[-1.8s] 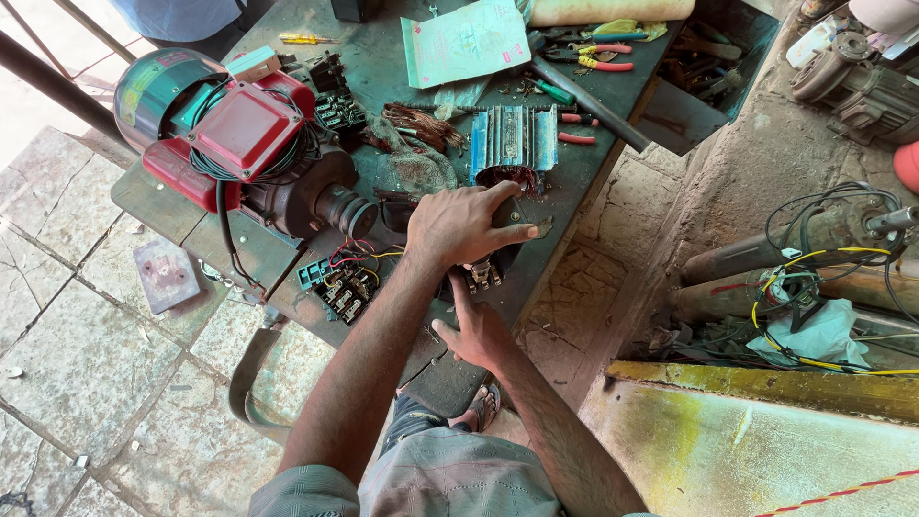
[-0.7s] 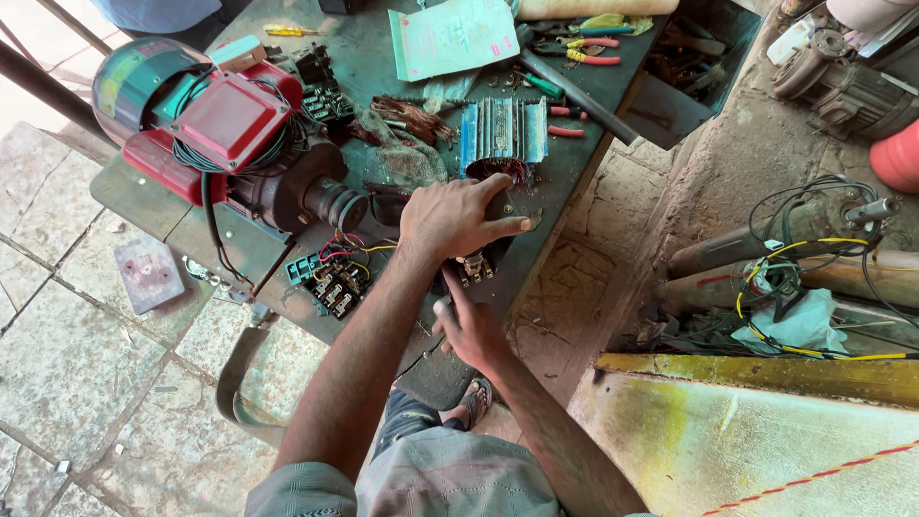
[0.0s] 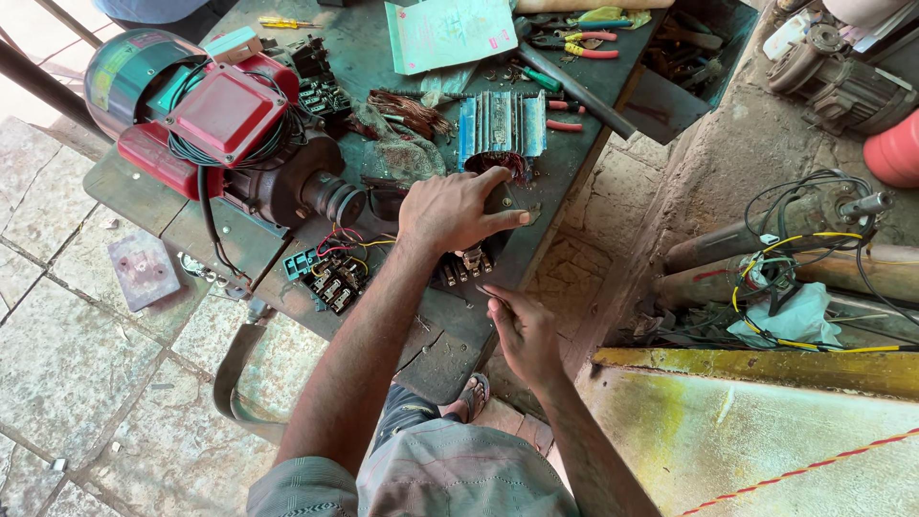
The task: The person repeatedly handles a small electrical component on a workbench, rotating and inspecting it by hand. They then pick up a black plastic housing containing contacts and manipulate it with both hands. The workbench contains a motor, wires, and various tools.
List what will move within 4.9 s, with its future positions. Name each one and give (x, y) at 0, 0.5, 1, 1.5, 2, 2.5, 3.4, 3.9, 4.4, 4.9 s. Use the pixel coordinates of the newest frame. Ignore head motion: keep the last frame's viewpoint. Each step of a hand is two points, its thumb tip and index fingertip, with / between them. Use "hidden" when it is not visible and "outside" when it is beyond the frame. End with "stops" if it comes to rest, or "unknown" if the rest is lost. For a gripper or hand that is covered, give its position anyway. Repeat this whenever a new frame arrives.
right hand: (492, 304)/(488, 288) (468, 272)/(469, 243) (460, 279)/(468, 238) (457, 289)/(467, 233) (467, 302)/(474, 237) (463, 296)/(469, 240) (465, 297)/(471, 236) (466, 305)/(473, 246) (459, 291)/(465, 235) (466, 307)/(470, 244)

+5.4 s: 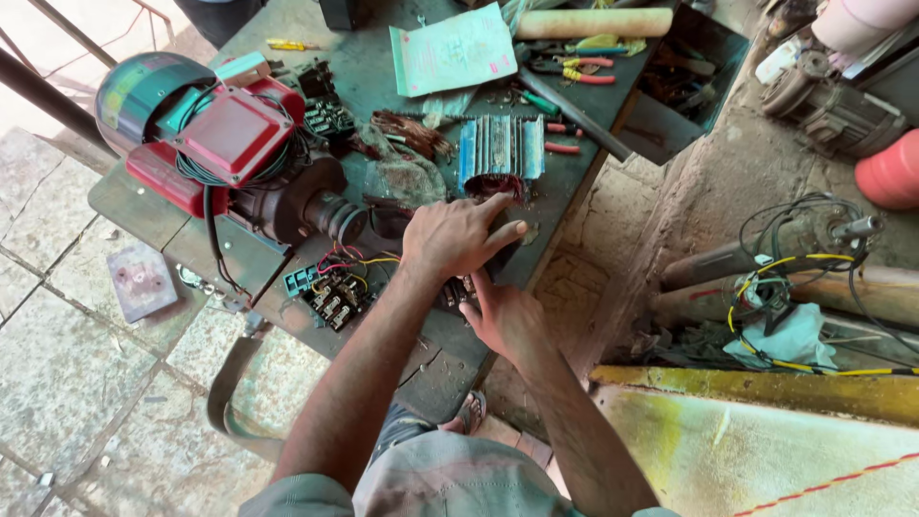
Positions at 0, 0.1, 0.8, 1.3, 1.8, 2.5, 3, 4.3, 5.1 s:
right hand: (460, 310)/(470, 255) (466, 316)/(477, 260) (462, 309)/(473, 255) (469, 316)/(477, 254) (470, 323)/(479, 265) (476, 324)/(480, 261) (466, 311)/(473, 260) (481, 309)/(479, 282) (459, 299)/(469, 254)

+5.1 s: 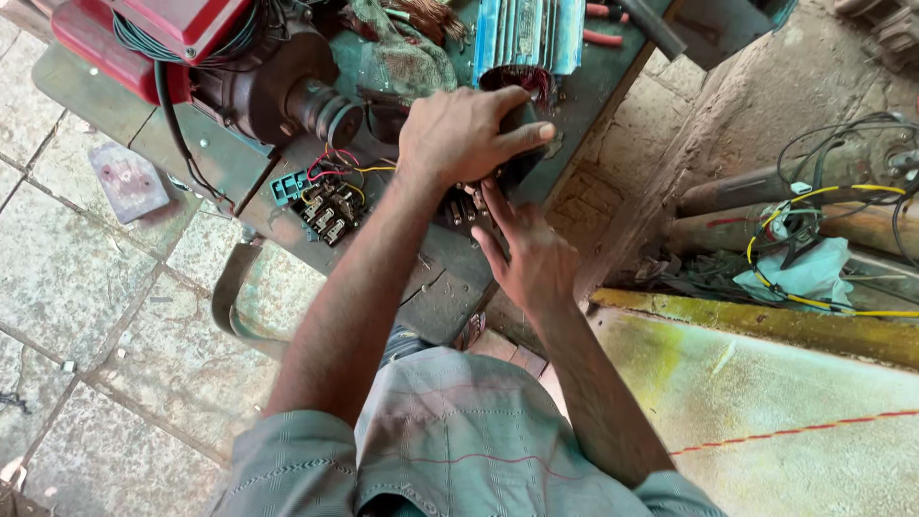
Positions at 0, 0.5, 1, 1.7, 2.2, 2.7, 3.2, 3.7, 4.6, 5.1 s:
black housing with electrical contacts: (481, 185) (481, 185) (492, 188) (503, 190) (501, 200) (497, 198) (491, 206) (500, 194) (516, 175) (503, 181)
thin metal file: hidden hidden (520, 218) (527, 190) (531, 171) hidden hidden hidden hidden hidden
left hand: (553, 135)/(523, 93) (550, 139)/(520, 101) (562, 138)/(532, 102) (535, 105)/(511, 107) (528, 100)/(500, 110) (531, 103)/(506, 110) (526, 103)/(502, 114) (529, 81)/(511, 85) (532, 74)/(520, 74) unknown
right hand: (472, 223)/(486, 170) (466, 218)/(479, 178) (532, 240)/(531, 221) (585, 227)/(572, 229) (521, 191)/(523, 185) (511, 185)/(511, 160) (509, 154)/(501, 141) (540, 137)/(518, 134) (543, 113)/(520, 97) unknown

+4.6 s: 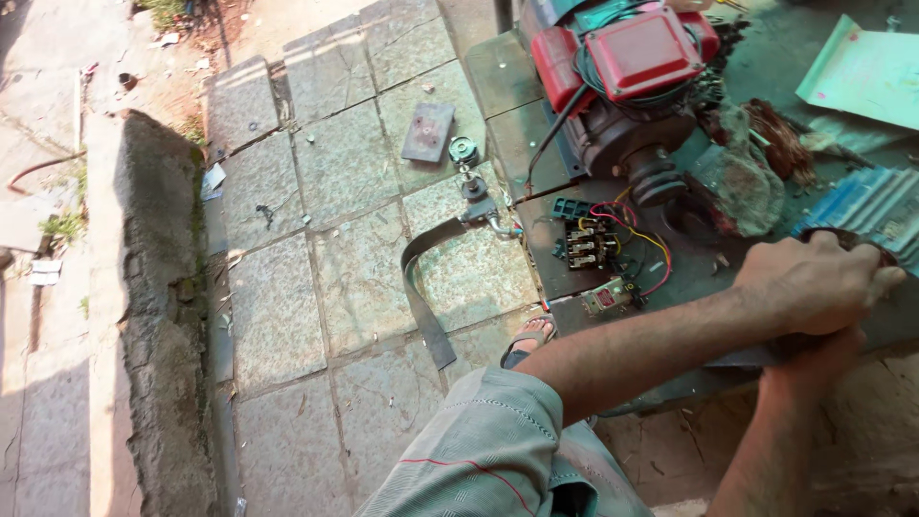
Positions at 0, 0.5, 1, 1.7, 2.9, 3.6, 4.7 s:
black housing with electrical contacts: (783, 345) (763, 341) (745, 337) (810, 397) (777, 382) stops

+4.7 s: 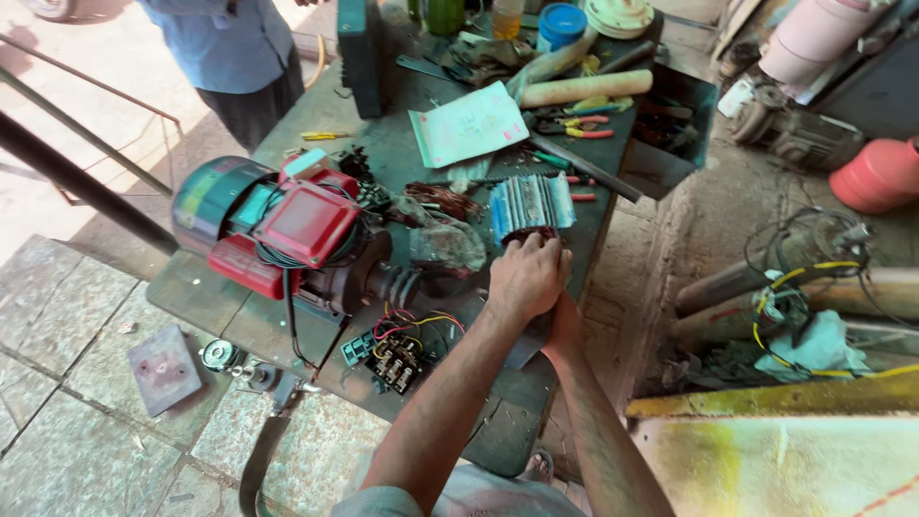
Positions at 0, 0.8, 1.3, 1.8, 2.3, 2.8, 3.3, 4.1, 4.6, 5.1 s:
right hand: (561, 284)/(544, 274) (528, 306)/(541, 275) (535, 307)/(540, 277) (567, 278)/(548, 270) (571, 276)/(551, 266) (569, 280)/(552, 271) (534, 312)/(539, 291) (573, 285)/(558, 277) (567, 287)/(556, 282) (530, 307)/(545, 283)

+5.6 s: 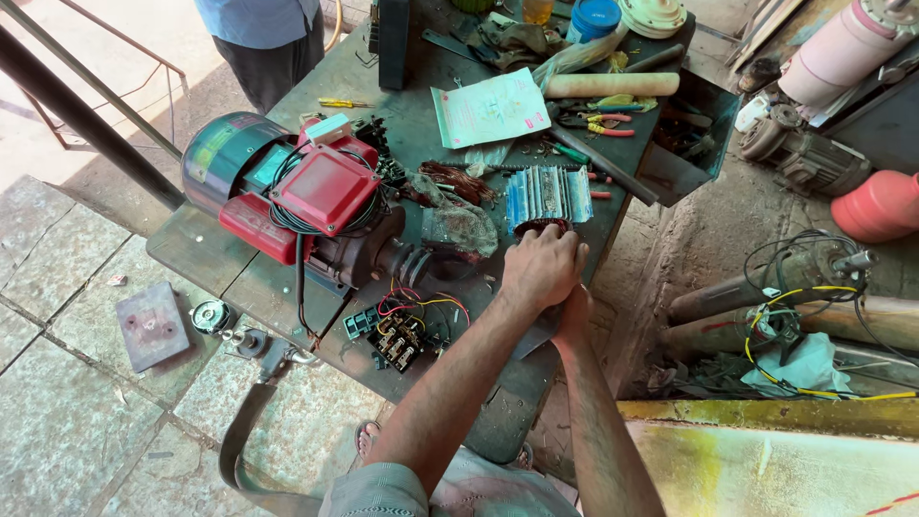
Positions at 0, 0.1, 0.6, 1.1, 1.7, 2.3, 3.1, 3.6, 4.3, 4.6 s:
black housing with electrical contacts: (544, 319) (544, 325) (541, 323) (539, 322) (536, 322) (537, 322) (525, 317) (523, 322) (520, 319) (531, 312)
left hand: (583, 254)/(568, 254) (584, 255)/(568, 253) (581, 254)/(564, 254) (578, 254)/(564, 252) (576, 255)/(561, 256) (575, 253)/(559, 254) (568, 249)/(555, 249) (567, 249)/(554, 249) (565, 250)/(553, 246) (557, 248)/(546, 245)
right hand: (566, 282)/(555, 273) (563, 282)/(548, 272) (574, 280)/(555, 271) (570, 282)/(553, 274) (533, 295)/(547, 285) (564, 280)/(552, 272) (556, 281)/(542, 282) (522, 300)/(527, 290) (537, 287)/(540, 279) (605, 289)/(602, 289)

